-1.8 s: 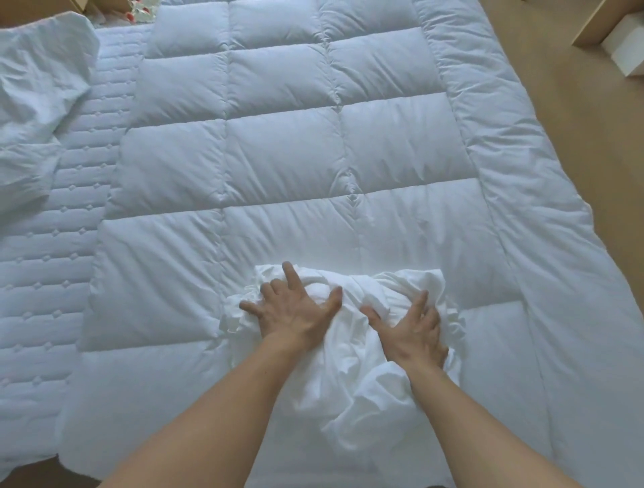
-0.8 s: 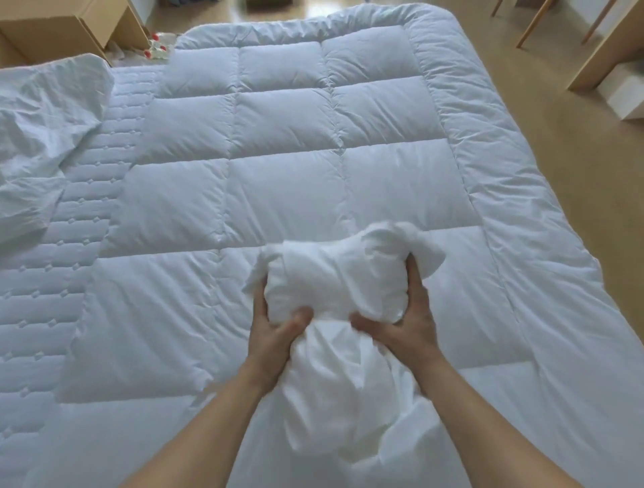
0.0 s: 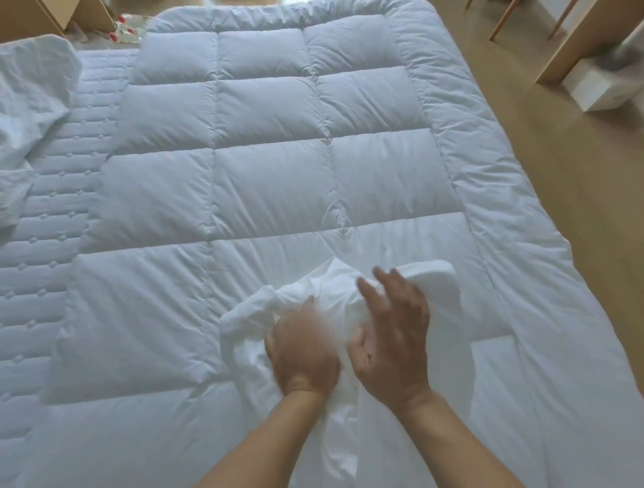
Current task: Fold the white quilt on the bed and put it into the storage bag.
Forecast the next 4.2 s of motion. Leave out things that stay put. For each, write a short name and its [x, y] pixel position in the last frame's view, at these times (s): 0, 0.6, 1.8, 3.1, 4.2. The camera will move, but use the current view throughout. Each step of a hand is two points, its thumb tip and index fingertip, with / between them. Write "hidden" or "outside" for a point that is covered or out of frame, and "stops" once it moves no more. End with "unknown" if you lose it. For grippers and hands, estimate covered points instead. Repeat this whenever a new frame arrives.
white quilt cover: [350, 357] [351, 364] [364, 238] [329, 367] [332, 368]
left hand: [311, 316]/[313, 298] [308, 311]/[299, 303] [320, 216]/[300, 187] [339, 313]/[289, 284] [331, 329]/[278, 296]
right hand: [362, 326]/[362, 276] [367, 312]/[379, 276] [366, 265]/[436, 195] [344, 348]/[386, 309] [338, 355]/[364, 289]

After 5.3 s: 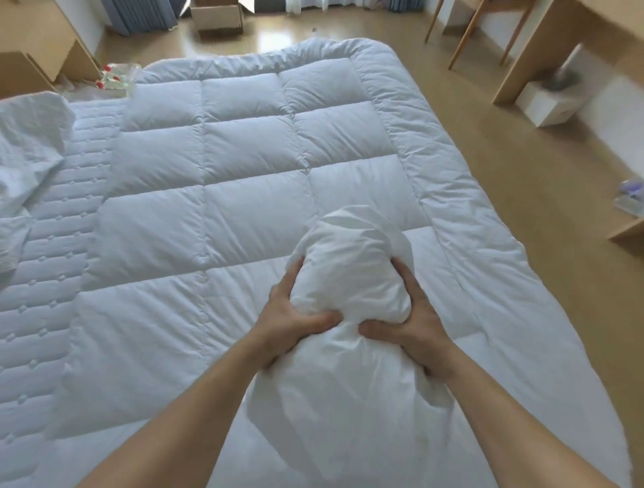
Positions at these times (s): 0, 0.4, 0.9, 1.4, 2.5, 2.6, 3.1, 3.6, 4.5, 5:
white quilt cover: [350, 337] outside hidden hidden hidden hidden hidden hidden hidden hidden
left hand: [343, 320]/[311, 252] outside unknown
right hand: [360, 333]/[391, 256] outside unknown

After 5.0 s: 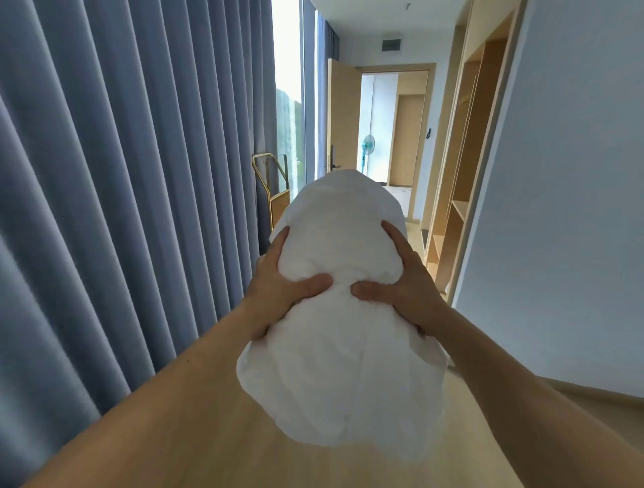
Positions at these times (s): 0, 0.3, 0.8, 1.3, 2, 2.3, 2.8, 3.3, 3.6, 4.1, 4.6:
white quilt cover: [342, 314] [328, 254] [339, 208] [351, 185] [354, 171] [366, 165] [370, 160] [376, 156] [381, 154] [381, 151] [388, 149]
left hand: [331, 273]/[291, 222] [321, 227]/[296, 199] [335, 189]/[322, 172] [348, 171]/[336, 159] [352, 162]/[346, 152] [364, 156]/[358, 146] [369, 153]/[363, 145] [375, 150]/[371, 144] [379, 148]/[374, 142] [380, 146]/[375, 141] [387, 145]/[383, 141]
right hand: [351, 285]/[381, 219] [333, 234]/[357, 196] [343, 194]/[363, 172] [354, 173]/[366, 158] [356, 163]/[367, 152] [368, 157]/[377, 147] [372, 154]/[380, 144] [378, 151]/[387, 143] [382, 148]/[389, 141] [382, 147]/[389, 140] [389, 145]/[396, 139]

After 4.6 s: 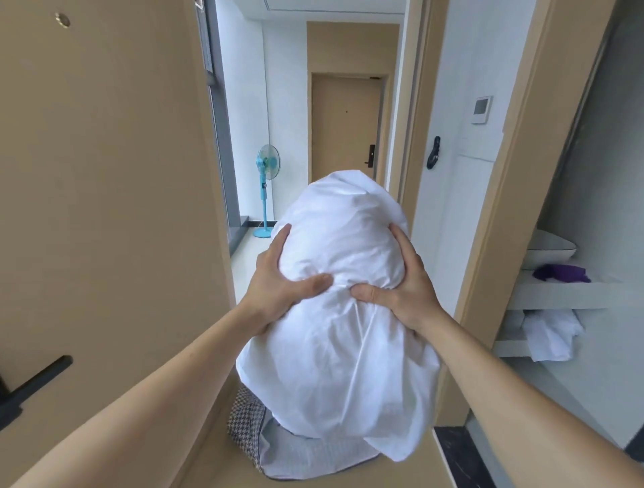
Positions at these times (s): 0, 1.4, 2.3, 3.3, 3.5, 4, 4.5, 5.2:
white quilt cover: [340, 314] [308, 346] [309, 398] [304, 368] [299, 388] [303, 395] [303, 395] [301, 348]
houndstooth storage bag: [297, 443] [297, 443] [327, 439] [315, 400] [312, 394] [310, 415] [309, 407] [305, 349]
left hand: [332, 280]/[291, 223] [306, 330]/[291, 326] [271, 395]/[265, 399] [271, 348]/[272, 348] [270, 343]/[272, 343] [288, 367]/[284, 368] [277, 371]/[277, 374] [254, 309]/[256, 312]
right hand: [354, 293]/[390, 219] [312, 333]/[323, 320] [312, 377]/[327, 366] [304, 349]/[319, 338] [295, 378]/[305, 363] [325, 371]/[336, 368] [350, 374]/[350, 380] [344, 304]/[345, 312]

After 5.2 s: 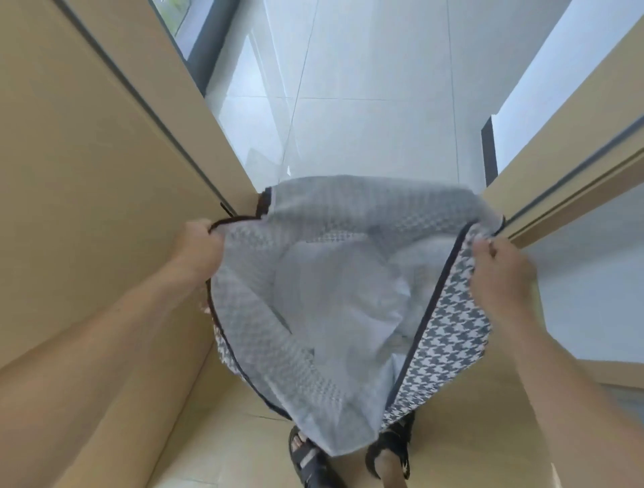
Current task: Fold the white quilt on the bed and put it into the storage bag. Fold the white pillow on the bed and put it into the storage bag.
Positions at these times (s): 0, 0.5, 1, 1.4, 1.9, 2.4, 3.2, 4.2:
white quilt cover: [342, 307] [357, 305] [351, 310] [351, 310] hidden hidden hidden hidden
houndstooth storage bag: [350, 307] [360, 297] [367, 298] [367, 298] [367, 298] hidden hidden hidden
left hand: [217, 229]/[220, 244] [253, 243]/[235, 223] [268, 259]/[259, 218] [119, 275]/[70, 214] unknown
right hand: [483, 237]/[482, 267] [467, 268]/[474, 276] [384, 253]/[402, 220] [214, 220]/[221, 160] unknown

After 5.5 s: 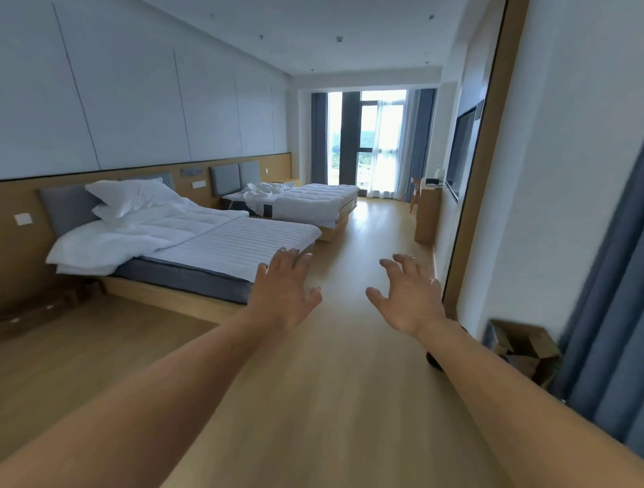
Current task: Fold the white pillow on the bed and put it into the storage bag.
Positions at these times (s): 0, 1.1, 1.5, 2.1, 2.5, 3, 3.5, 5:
left hand: [317, 285]/[307, 253] [315, 198]/[310, 187] [318, 189]/[313, 180] [328, 180]/[326, 173] [335, 175]/[332, 169] [332, 168]/[330, 163] [333, 166]/[331, 162] [287, 165]/[283, 163]
right hand: [370, 286]/[383, 259] [334, 199]/[339, 188] [333, 192]/[337, 184] [341, 183]/[346, 177] [346, 176]/[349, 171] [344, 171]/[346, 166] [342, 167]/[344, 163] [293, 165]/[291, 162]

